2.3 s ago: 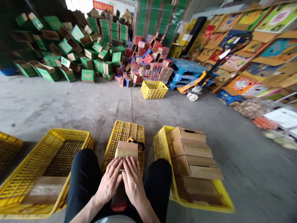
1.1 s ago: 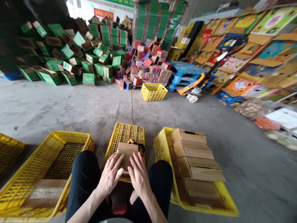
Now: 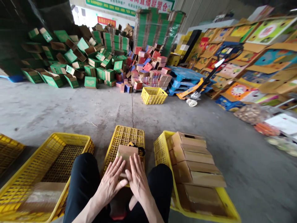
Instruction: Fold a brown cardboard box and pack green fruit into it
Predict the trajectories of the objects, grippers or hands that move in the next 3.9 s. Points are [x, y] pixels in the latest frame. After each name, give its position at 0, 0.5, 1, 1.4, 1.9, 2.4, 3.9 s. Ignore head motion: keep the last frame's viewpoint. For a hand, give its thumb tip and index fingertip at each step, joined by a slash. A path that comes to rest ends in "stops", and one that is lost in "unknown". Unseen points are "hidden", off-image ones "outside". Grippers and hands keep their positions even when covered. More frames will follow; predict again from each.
left hand: [126, 181]/[125, 161] [129, 174]/[128, 157] [132, 168]/[131, 155] [124, 174]/[123, 157] [116, 168]/[115, 153] [121, 166]/[122, 151] [126, 181]/[125, 162]
right hand: [128, 171]/[131, 157] [128, 176]/[129, 163] [127, 176]/[128, 163] [126, 168]/[128, 155] [117, 158]/[117, 147] [121, 162]/[123, 149] [127, 177]/[134, 162]

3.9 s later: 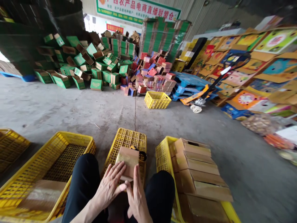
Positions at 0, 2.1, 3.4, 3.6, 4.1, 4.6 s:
small brown cardboard box: [128, 163] [123, 171] stops
left hand: [126, 185]/[126, 165] [114, 179]/[110, 165] [119, 187]/[121, 174] [115, 188]/[118, 174] [116, 184]/[118, 172] [119, 176]/[121, 167]
right hand: [127, 181]/[135, 167] [132, 183]/[142, 172] [122, 186]/[122, 175] [126, 190]/[125, 179] [131, 185]/[132, 174] [124, 176]/[123, 167]

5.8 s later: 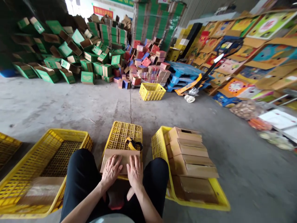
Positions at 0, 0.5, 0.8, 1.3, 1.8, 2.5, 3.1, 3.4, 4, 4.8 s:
left hand: [120, 165]/[121, 157] [113, 174]/[115, 164] [116, 174]/[117, 165] [119, 175]/[119, 164] [111, 164]/[110, 155] [105, 163]/[107, 155] [119, 168]/[119, 158] [119, 168]/[119, 158] [123, 177]/[129, 168] [108, 175]/[109, 166]
right hand: [130, 165]/[131, 156] [131, 176]/[134, 167] [124, 172]/[128, 164] [124, 172]/[126, 164] [116, 165]/[115, 157] [116, 166]/[112, 157] [137, 164]/[136, 155] [138, 175]/[137, 165] [135, 173]/[132, 164] [114, 171]/[110, 162]

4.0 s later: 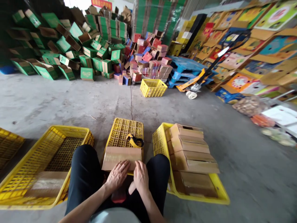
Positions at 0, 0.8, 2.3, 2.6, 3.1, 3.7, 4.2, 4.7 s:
small brown cardboard box: [122, 159] [123, 158] [126, 157] [133, 157] [123, 158] [122, 159] [122, 158] [122, 157]
left hand: [125, 173]/[131, 164] [110, 171]/[111, 162] [112, 158]/[109, 154] [119, 158]/[119, 156] [111, 164]/[113, 152] [111, 161]/[115, 149] [117, 173]/[119, 160] [118, 171]/[120, 158]
right hand: [137, 168]/[134, 160] [116, 167]/[113, 158] [138, 161]/[142, 149] [132, 164]/[135, 151] [113, 174]/[113, 159] [117, 173]/[118, 159] [120, 166]/[120, 154] [121, 164]/[120, 154]

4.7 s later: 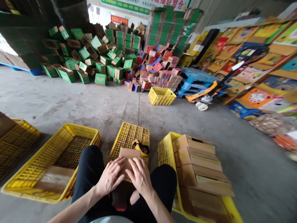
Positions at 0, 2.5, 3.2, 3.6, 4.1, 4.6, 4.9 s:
left hand: [124, 175]/[126, 163] [138, 185]/[139, 161] [130, 195]/[139, 172] [133, 198]/[138, 172] [132, 200]/[138, 177] [133, 197]/[139, 178] [127, 191]/[132, 174]
right hand: [128, 169]/[127, 159] [140, 166]/[139, 159] unknown

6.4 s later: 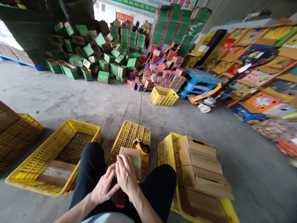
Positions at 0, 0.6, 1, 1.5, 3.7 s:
left hand: [119, 183]/[120, 165] [121, 180]/[125, 165] [130, 186]/[133, 168] [136, 189]/[138, 172] [132, 180]/[134, 160]
right hand: [118, 164]/[115, 154] [127, 178]/[123, 166] [136, 181]/[136, 169] [138, 183]/[137, 175] [141, 156]/[141, 154]

